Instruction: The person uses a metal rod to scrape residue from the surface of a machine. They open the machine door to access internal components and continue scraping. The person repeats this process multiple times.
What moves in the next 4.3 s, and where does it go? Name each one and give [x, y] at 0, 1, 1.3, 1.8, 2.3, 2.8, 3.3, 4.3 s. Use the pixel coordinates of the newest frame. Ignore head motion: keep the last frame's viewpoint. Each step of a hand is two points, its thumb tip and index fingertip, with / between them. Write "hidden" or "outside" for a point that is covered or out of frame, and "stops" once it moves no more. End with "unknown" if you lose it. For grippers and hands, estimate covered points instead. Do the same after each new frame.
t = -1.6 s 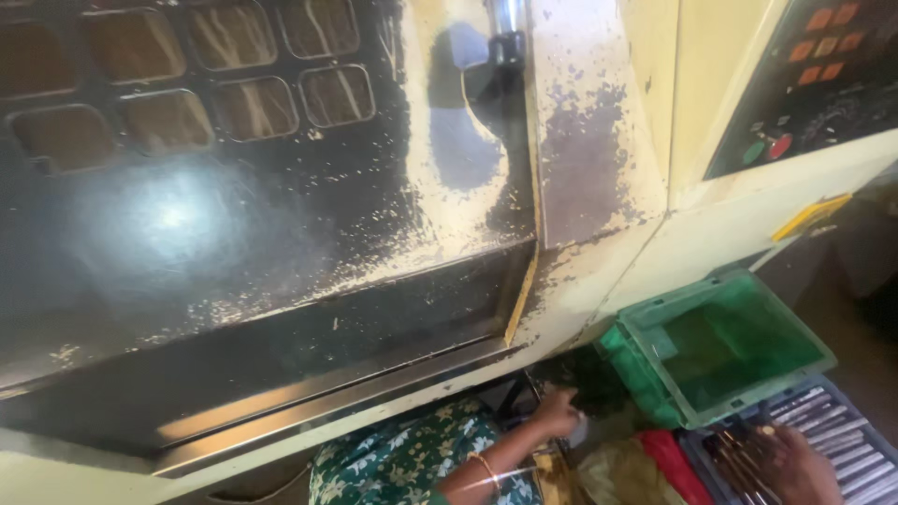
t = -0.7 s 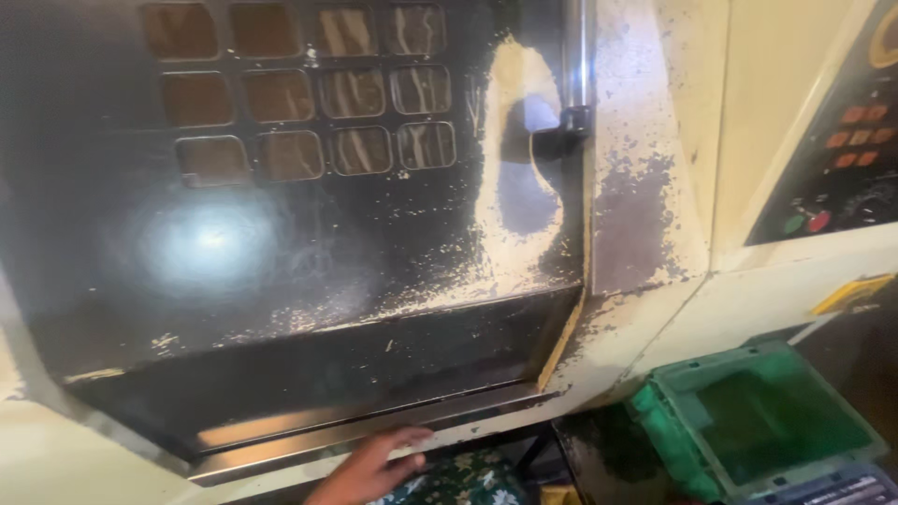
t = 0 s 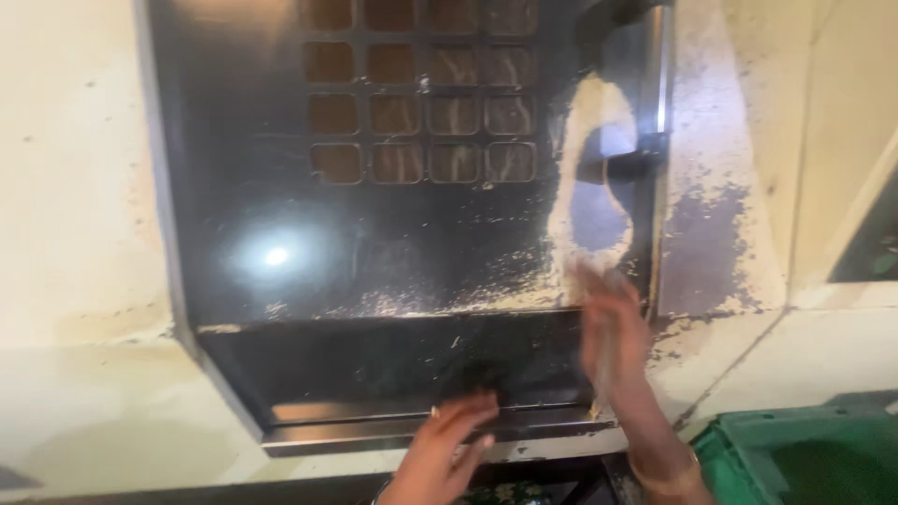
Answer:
metal rod: [605, 362] [501, 232] stops
left hand: [489, 439]/[495, 408] [475, 221]/[461, 177] stops
right hand: [586, 308]/[586, 301] [492, 213]/[493, 202] [493, 213]/[491, 199] [496, 212]/[491, 199] [495, 211]/[492, 197] [496, 210]/[496, 198] stops

